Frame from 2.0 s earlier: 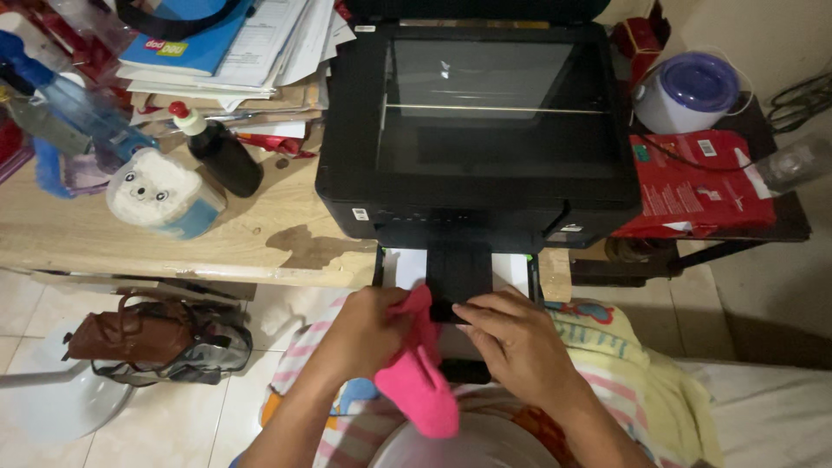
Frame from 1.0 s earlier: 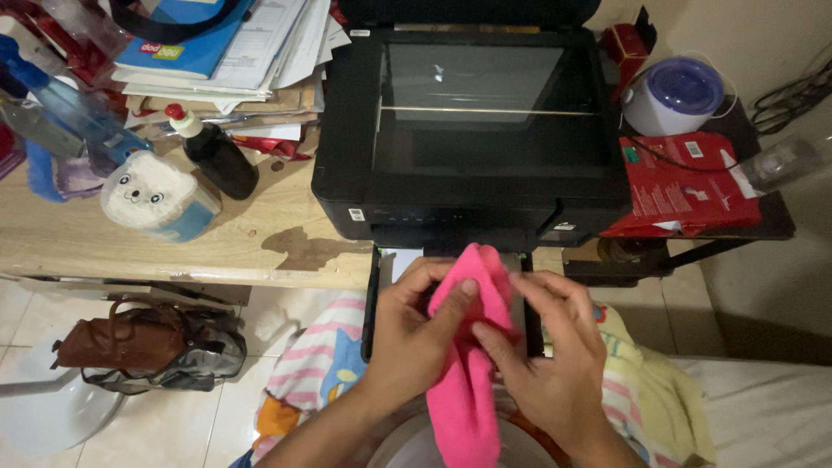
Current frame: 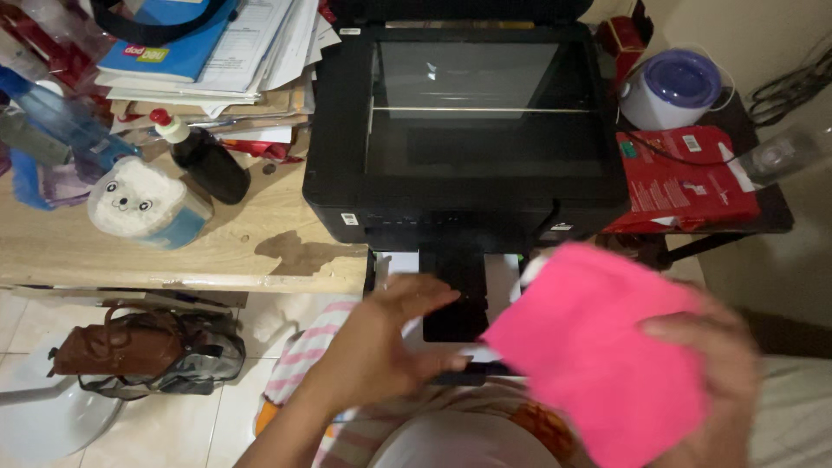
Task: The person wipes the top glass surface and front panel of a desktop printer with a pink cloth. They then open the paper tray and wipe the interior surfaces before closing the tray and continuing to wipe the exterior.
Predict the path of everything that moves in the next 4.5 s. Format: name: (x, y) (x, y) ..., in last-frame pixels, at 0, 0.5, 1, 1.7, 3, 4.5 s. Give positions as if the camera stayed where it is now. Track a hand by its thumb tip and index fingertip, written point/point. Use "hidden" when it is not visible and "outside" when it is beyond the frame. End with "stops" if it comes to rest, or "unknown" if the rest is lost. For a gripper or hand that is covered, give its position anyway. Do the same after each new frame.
pink cloth: (603, 351) (527, 331) (481, 346) (457, 358) (444, 354) (445, 329)
black printer output tray extension: (454, 289) (454, 279) (450, 279) (454, 279) (451, 273) (451, 266)
left hand: (457, 365)/(452, 298) (422, 321)/(434, 299) (409, 332)/(432, 297) (421, 324)/(434, 299) (423, 316)/(426, 305) (423, 306)/(424, 291)
right hand: (641, 336)/(641, 305) (525, 293)/(517, 290) (510, 265)/(490, 255) (515, 256)/(475, 262) (502, 313)/(471, 301) (496, 245)/(472, 243)

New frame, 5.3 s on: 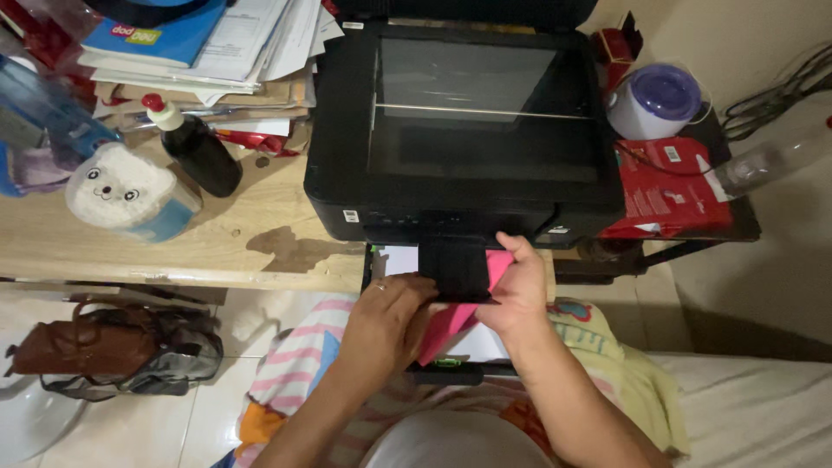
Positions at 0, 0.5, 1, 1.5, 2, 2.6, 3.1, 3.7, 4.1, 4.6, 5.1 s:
pink cloth: (458, 316) (459, 315) (453, 305) (456, 305) (450, 315) (462, 326) (488, 332) (483, 323) (483, 322) (484, 321) (479, 327)
black printer output tray extension: (454, 270) (458, 271) (451, 254) (450, 253) (451, 263) (454, 270) (453, 267) (456, 258) (456, 248) (457, 245) (453, 241)
left hand: (428, 308)/(431, 291) (447, 309)/(451, 270) (447, 280)/(404, 253) (445, 279)/(399, 237) (414, 298)/(417, 281) (418, 309)/(421, 293) (417, 300)/(419, 288) (431, 284)/(419, 285) (440, 268)/(418, 271) (445, 263)/(431, 268) (496, 397)/(462, 260)
right hand: (501, 233)/(468, 230) (505, 238)/(478, 230) (502, 243)/(476, 226) (503, 256)/(493, 241) (488, 267)/(479, 263) (512, 305)/(500, 310) (523, 304)/(531, 279) (498, 248)/(505, 251) (495, 252)/(504, 244) (500, 257)/(504, 245) (491, 278)/(485, 274)

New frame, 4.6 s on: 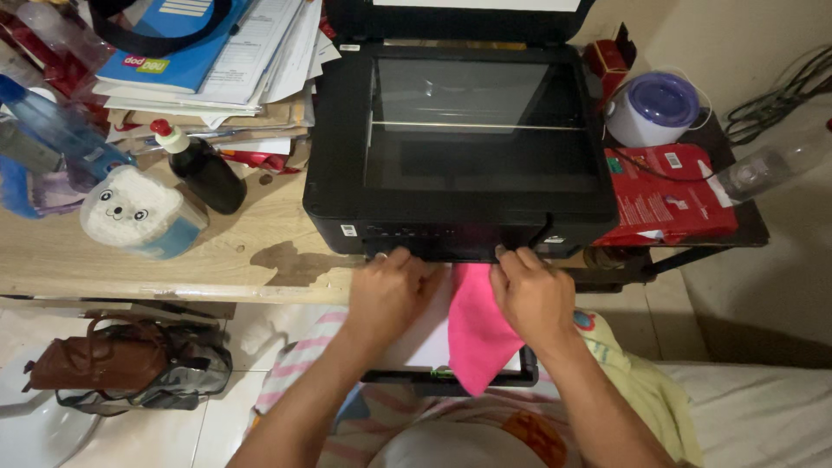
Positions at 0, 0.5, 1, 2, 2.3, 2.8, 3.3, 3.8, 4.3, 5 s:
pink cloth: (482, 328) (474, 333) (446, 325) (431, 346) (445, 343) (458, 313) (480, 319) (477, 292) (436, 280) (438, 281)
left hand: (441, 269)/(428, 275) (491, 403)/(456, 266) (417, 311)/(430, 321) (401, 295)/(431, 285) (415, 301)/(402, 268) (455, 337)/(460, 311) (417, 259)/(431, 266) (417, 261)/(433, 271) (430, 283)/(415, 282) (488, 344)/(491, 326)
right hand: (497, 263)/(500, 252) (487, 284)/(480, 280) (492, 315)/(493, 254) (497, 310)/(498, 251) (488, 302)/(475, 296) (478, 291)/(462, 291) (522, 295)/(499, 282) (510, 266)/(494, 252) (457, 257)/(451, 252) (477, 242)/(454, 240)

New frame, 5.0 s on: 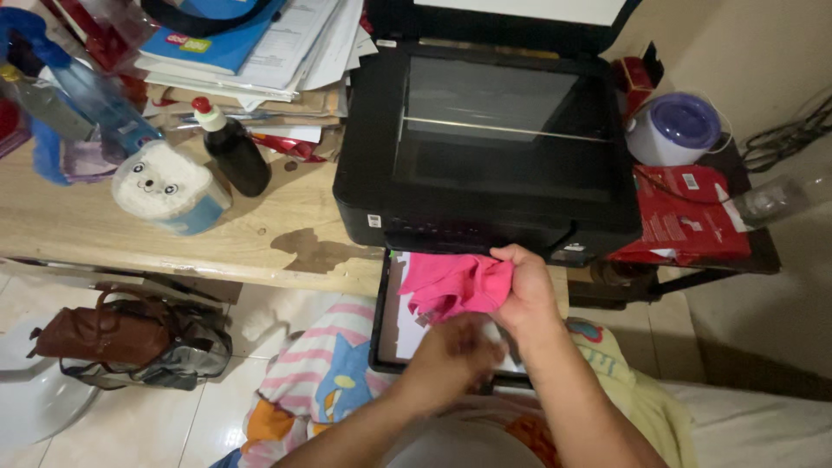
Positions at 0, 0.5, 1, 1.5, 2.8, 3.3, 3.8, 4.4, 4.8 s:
pink cloth: (454, 285) (461, 281) (461, 283) (454, 277) (443, 274) (480, 273) (470, 277) (473, 278) (472, 303)
left hand: (504, 350)/(506, 333) (429, 255)/(433, 250) (412, 261)/(430, 242) (425, 264)/(425, 255) (376, 246)/(401, 220) (446, 257)/(466, 240) (431, 263)/(448, 249) (428, 257)/(451, 239) (449, 306)/(460, 299)
right hand: (495, 248)/(472, 245) (510, 253)/(492, 249) (542, 264)/(528, 255) (551, 276)/(554, 252) (560, 275)/(533, 262) (561, 273)/(536, 259) (559, 272)/(537, 261) (562, 276)/(537, 263) (568, 274)/(540, 265)

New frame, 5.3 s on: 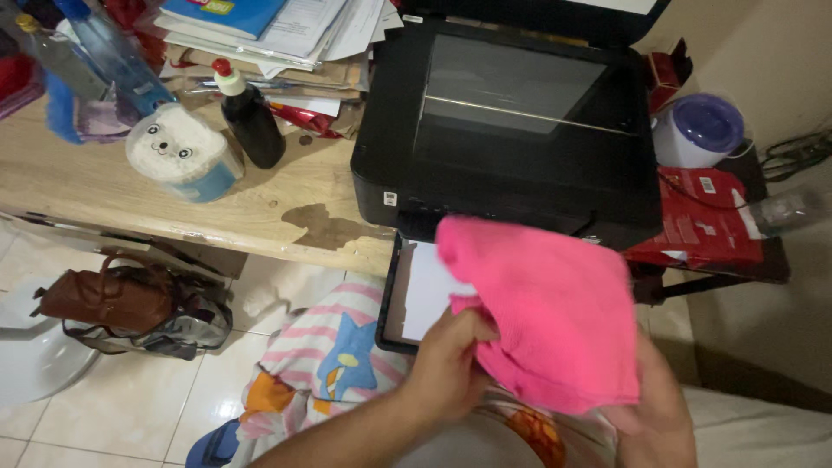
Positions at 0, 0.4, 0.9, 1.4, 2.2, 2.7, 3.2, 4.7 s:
pink cloth: (549, 312) (593, 286) (542, 203) (614, 209) (628, 216) (619, 219) (631, 220) (636, 231)
left hand: (488, 330)/(509, 308) (480, 262)/(476, 237) (424, 213)/(433, 187) (429, 210)/(433, 194) (455, 247)/(442, 186) (456, 251)/(439, 190) (454, 285)/(453, 276) (483, 277)/(478, 275)
right hand: (621, 314)/(580, 299) (638, 294)/(643, 267) (498, 251)/(485, 198) (570, 250)/(572, 195) (608, 252)/(601, 194) (581, 252)/(589, 211) (607, 237)/(618, 198) (630, 235)/(637, 207)

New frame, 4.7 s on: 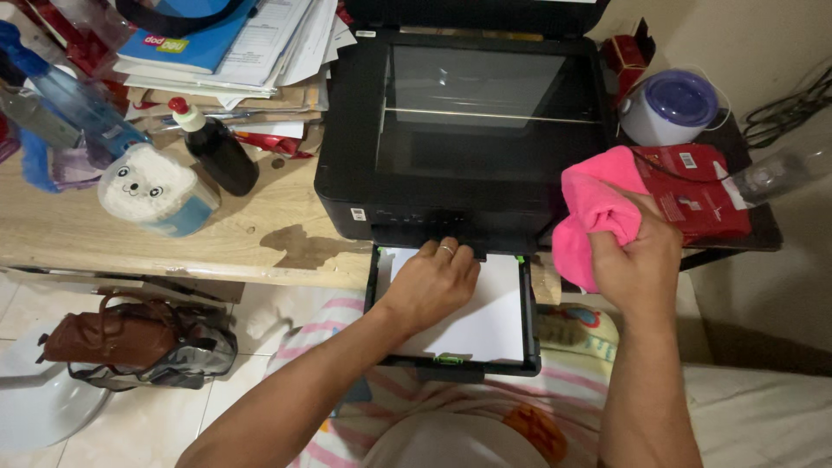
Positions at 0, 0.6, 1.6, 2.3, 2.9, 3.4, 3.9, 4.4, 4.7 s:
black paper tray with white paper: (454, 312) (454, 312) (454, 312) (454, 312) (454, 312) (451, 311) (458, 274) (464, 263) (462, 258)
black printer output tray extension: (455, 246) (455, 273) (457, 245) (457, 240) (455, 239) (455, 239) hidden hidden hidden
left hand: (459, 274)/(455, 272) (467, 318)/(457, 316) (440, 263)/(439, 263) (476, 271)/(471, 267) (468, 288)/(467, 273) (455, 399)/(467, 362) (442, 318)/(450, 264) (456, 288)/(439, 189) (442, 241)/(436, 188)

